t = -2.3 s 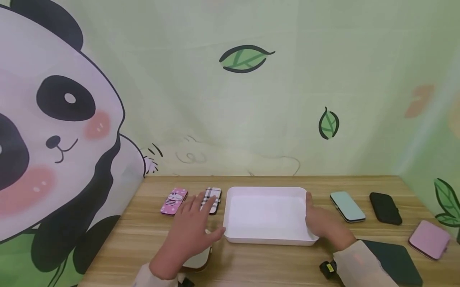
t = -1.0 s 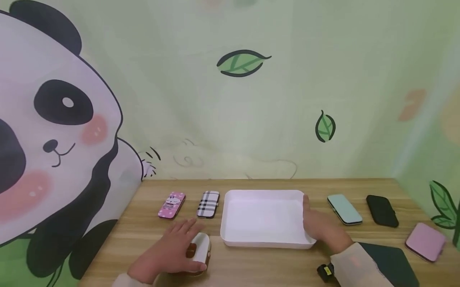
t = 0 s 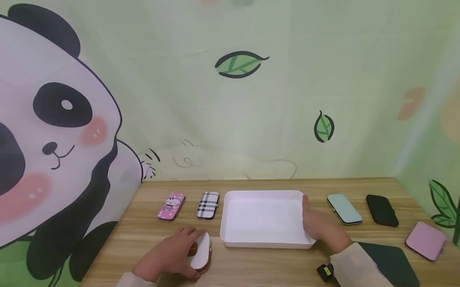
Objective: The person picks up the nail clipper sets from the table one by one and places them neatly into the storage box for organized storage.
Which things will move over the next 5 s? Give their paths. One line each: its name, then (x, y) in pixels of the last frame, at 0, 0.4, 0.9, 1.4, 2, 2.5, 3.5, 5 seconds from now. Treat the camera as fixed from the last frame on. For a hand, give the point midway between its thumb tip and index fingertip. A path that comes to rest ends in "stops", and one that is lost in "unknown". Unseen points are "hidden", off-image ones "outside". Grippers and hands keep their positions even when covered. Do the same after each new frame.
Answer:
white and brown square nail clipper case: (193, 253) (199, 246) (210, 225) (225, 214) (241, 209) (249, 206) (244, 210) (244, 209)
left hand: (204, 244) (208, 237) (217, 219) (231, 208) (247, 202) (254, 202) (250, 206) (248, 211)

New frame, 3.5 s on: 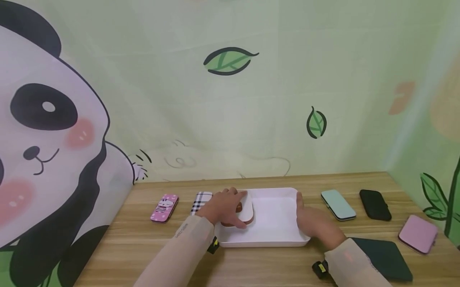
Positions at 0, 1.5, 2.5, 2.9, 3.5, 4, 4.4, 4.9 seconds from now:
left hand: (244, 205) (242, 210) (242, 208) (236, 197) (215, 189) (203, 188) (194, 192) (182, 194)

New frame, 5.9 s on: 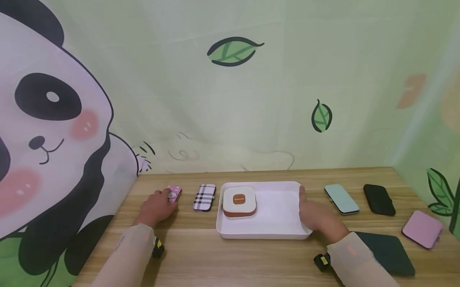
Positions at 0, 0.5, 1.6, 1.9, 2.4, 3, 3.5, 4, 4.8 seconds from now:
pink cartoon nail clipper case: (170, 199) (170, 199) (169, 199) (171, 198) (182, 191) (200, 187) (223, 187) (242, 187) (266, 193)
left hand: (175, 193) (175, 193) (175, 193) (176, 194) (187, 184) (203, 182) (222, 182) (239, 185) (262, 190)

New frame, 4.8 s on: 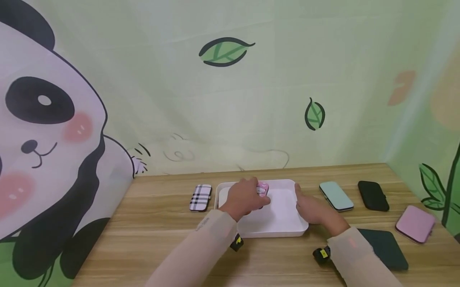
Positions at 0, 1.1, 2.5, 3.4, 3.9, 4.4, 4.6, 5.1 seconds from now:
pink cartoon nail clipper case: (261, 192) (265, 198) stops
left hand: (257, 189) (263, 197) (266, 203) (264, 200) (261, 194) (237, 175) (226, 175) (210, 181)

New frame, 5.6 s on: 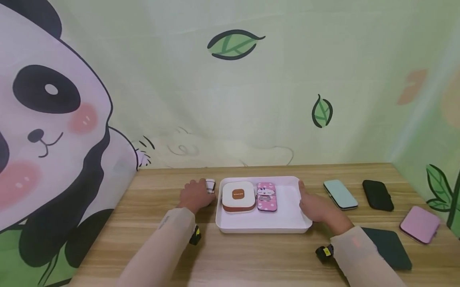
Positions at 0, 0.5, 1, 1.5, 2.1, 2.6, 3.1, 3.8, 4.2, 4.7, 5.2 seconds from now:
plaid nail clipper case: (206, 191) (206, 191) (206, 191) (206, 191) (209, 181) (225, 179) (252, 178) (277, 187) (284, 189) (287, 193) (289, 195)
left hand: (208, 187) (208, 187) (208, 187) (208, 186) (210, 178) (224, 174) (250, 177) (270, 183) (277, 184) (279, 187) (283, 190)

